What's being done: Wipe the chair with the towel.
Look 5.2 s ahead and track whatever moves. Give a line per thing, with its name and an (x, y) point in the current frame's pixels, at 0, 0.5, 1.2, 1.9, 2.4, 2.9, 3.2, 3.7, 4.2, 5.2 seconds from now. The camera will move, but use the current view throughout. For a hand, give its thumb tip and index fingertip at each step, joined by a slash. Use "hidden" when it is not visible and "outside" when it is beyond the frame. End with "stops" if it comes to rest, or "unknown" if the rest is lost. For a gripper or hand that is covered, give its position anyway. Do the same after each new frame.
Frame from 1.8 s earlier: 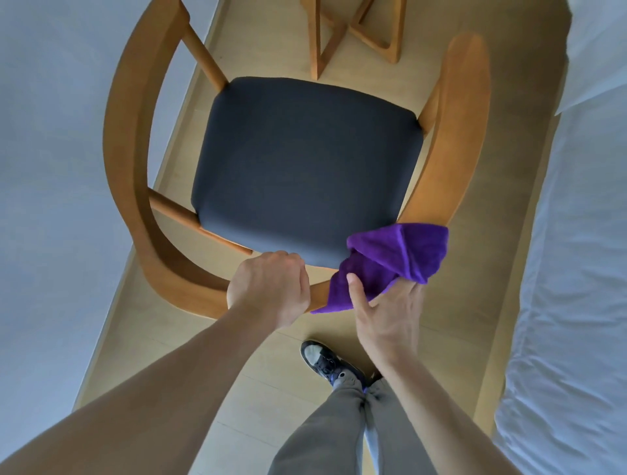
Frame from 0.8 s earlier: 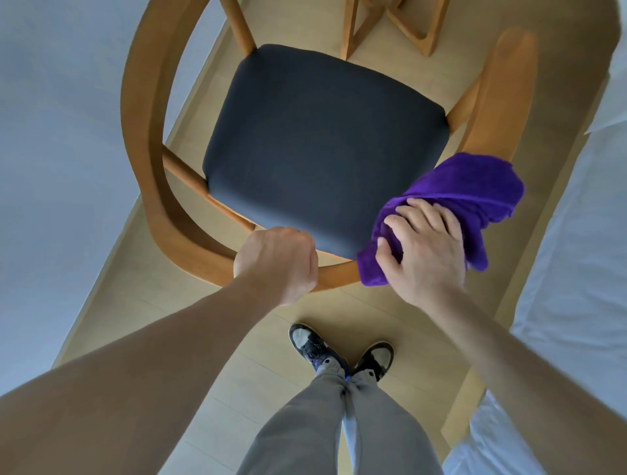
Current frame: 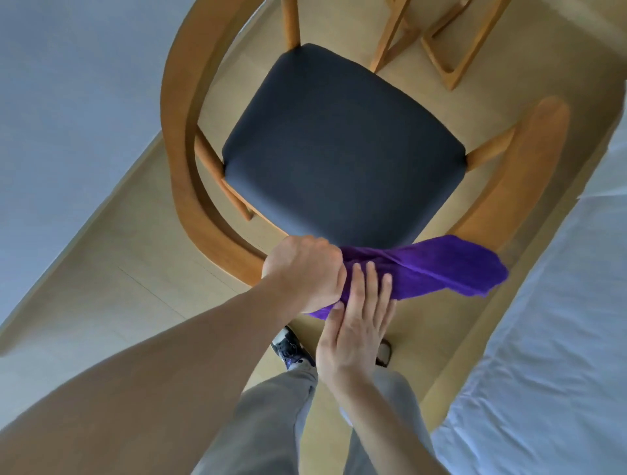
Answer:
purple towel: (411, 271) (408, 269) (400, 274) (390, 279) (400, 273) (303, 277) (281, 259) (291, 262) (240, 234) (264, 257)
left hand: (345, 255)/(323, 269) (345, 258)/(325, 261) (333, 256)/(319, 255) (340, 260)/(322, 255) (340, 253)/(324, 237) (336, 291)/(292, 260) (285, 265)/(226, 240) (274, 259)/(214, 234) (213, 212)/(159, 191) (263, 253)/(197, 261)
right hand: (340, 302)/(356, 264) (362, 303)/(362, 263) (341, 303)/(342, 277) (337, 304)/(337, 281) (419, 258)/(432, 252) (337, 268)/(337, 283) (342, 283)/(323, 268) (359, 250)/(338, 249) (278, 266)/(258, 228) (335, 301)/(321, 284)

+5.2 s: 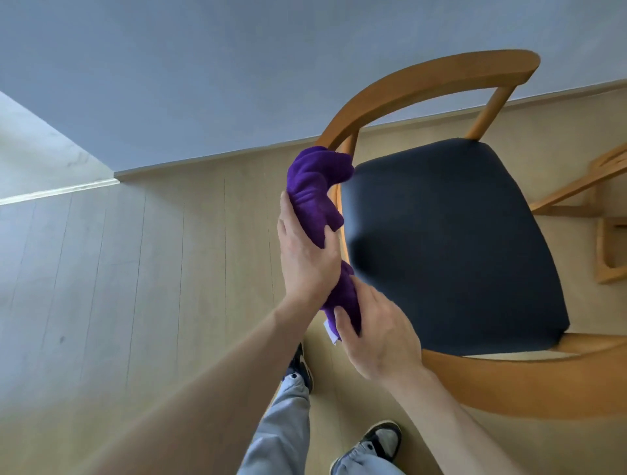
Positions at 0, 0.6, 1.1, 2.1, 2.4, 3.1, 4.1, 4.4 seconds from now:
purple towel: (323, 230) (320, 230) (320, 178) (314, 191) (316, 222) (325, 265) (321, 155) (334, 140)
left hand: (325, 227)/(282, 193) (317, 222)/(294, 204) (298, 160)/(316, 173) (290, 206)/(312, 208) (297, 252)/(328, 249) (333, 308)/(362, 292) (303, 147)/(318, 158) (312, 140)/(322, 154)
right hand: (341, 307)/(342, 291) (342, 236)/(326, 227) (307, 171)/(309, 144) (297, 215)/(304, 176) (318, 266)/(325, 223) (354, 316)/(348, 277) (309, 153)/(317, 135) (314, 141)/(331, 121)

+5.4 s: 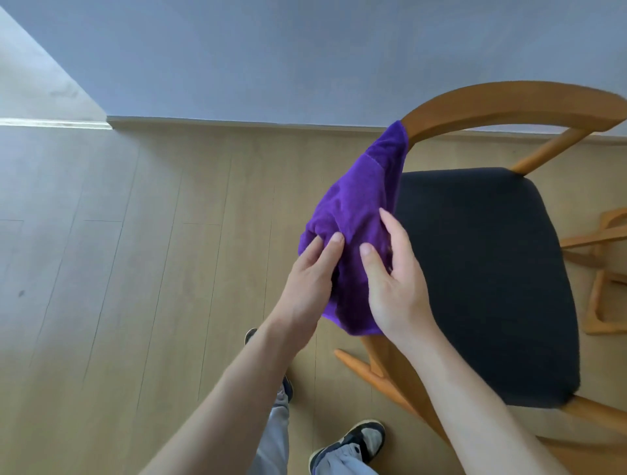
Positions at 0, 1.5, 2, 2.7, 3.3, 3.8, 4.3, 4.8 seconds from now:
purple towel: (358, 230) (407, 138) (500, 100) (492, 100) (482, 106) (490, 104) (502, 96) (503, 95)
left hand: (342, 235)/(359, 240) (397, 120)/(392, 138) (449, 106)/(440, 89) (446, 108)/(444, 82) (445, 111)/(440, 95) (443, 110)/(433, 112) (441, 112)/(431, 113) (444, 114)/(450, 75)
right hand: (364, 243)/(376, 207) (411, 117)/(421, 138) (568, 54)/(588, 63) (450, 111)/(442, 100) (467, 93)/(459, 92) (462, 99)/(456, 93) (463, 109)/(461, 89) (468, 111)/(450, 87)

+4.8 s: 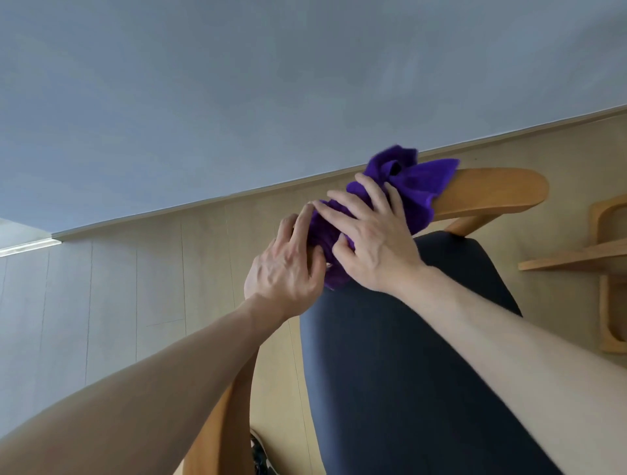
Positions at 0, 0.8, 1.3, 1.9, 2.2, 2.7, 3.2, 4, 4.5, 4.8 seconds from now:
purple towel: (382, 206) (371, 210) (431, 193) (463, 188) (466, 194) (464, 191) (466, 197) (478, 196) (495, 190) (471, 187)
left hand: (317, 247)/(312, 200) (319, 246)/(312, 234) (317, 220)/(325, 215) (394, 178)/(386, 199) (393, 175)/(388, 196) (392, 176)/(385, 198) (396, 175)/(388, 199) (397, 173)/(387, 197) (399, 172)/(389, 198) (403, 172)/(392, 196)
right hand: (345, 235)/(322, 204) (382, 222)/(369, 195) (393, 216)/(397, 184) (437, 207)/(444, 176) (481, 165)/(481, 160) (481, 165)/(477, 161) (491, 158)/(488, 158) (444, 174)/(438, 172) (482, 170)/(485, 164) (483, 211)/(480, 178)

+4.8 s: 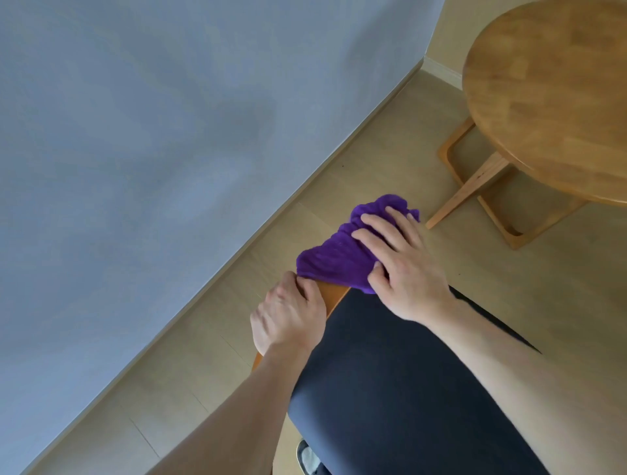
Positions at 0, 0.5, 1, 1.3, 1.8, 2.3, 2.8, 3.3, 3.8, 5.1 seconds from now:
purple towel: (358, 247) (362, 241) (367, 241) (356, 242) (372, 235) (359, 265) (438, 407) (404, 343) (380, 365) (383, 317)
right hand: (379, 263)/(359, 235) (348, 266)/(336, 242) (343, 265)/(336, 239) (367, 226)/(362, 210) (367, 231)/(395, 199) (361, 293)/(385, 262) (432, 408)/(425, 390) (405, 298)/(407, 264) (353, 359)/(350, 318) (407, 282)/(424, 253)

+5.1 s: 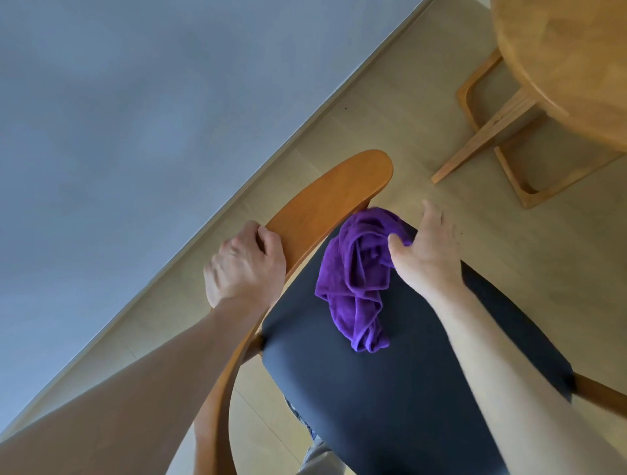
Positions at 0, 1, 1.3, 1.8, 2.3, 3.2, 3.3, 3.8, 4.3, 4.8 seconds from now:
purple towel: (360, 274) (384, 293) (387, 309) (389, 275) (389, 273) (362, 286) (357, 287) (354, 286) (365, 280) (351, 290)
right hand: (389, 238)/(412, 206) (361, 249)/(401, 230) (378, 275)/(382, 255) (373, 252)/(366, 225) (370, 239)/(369, 239) (347, 230)/(348, 220) (333, 255)/(333, 238) (340, 248)/(346, 223) (348, 239)/(346, 220) (336, 246)/(336, 228)

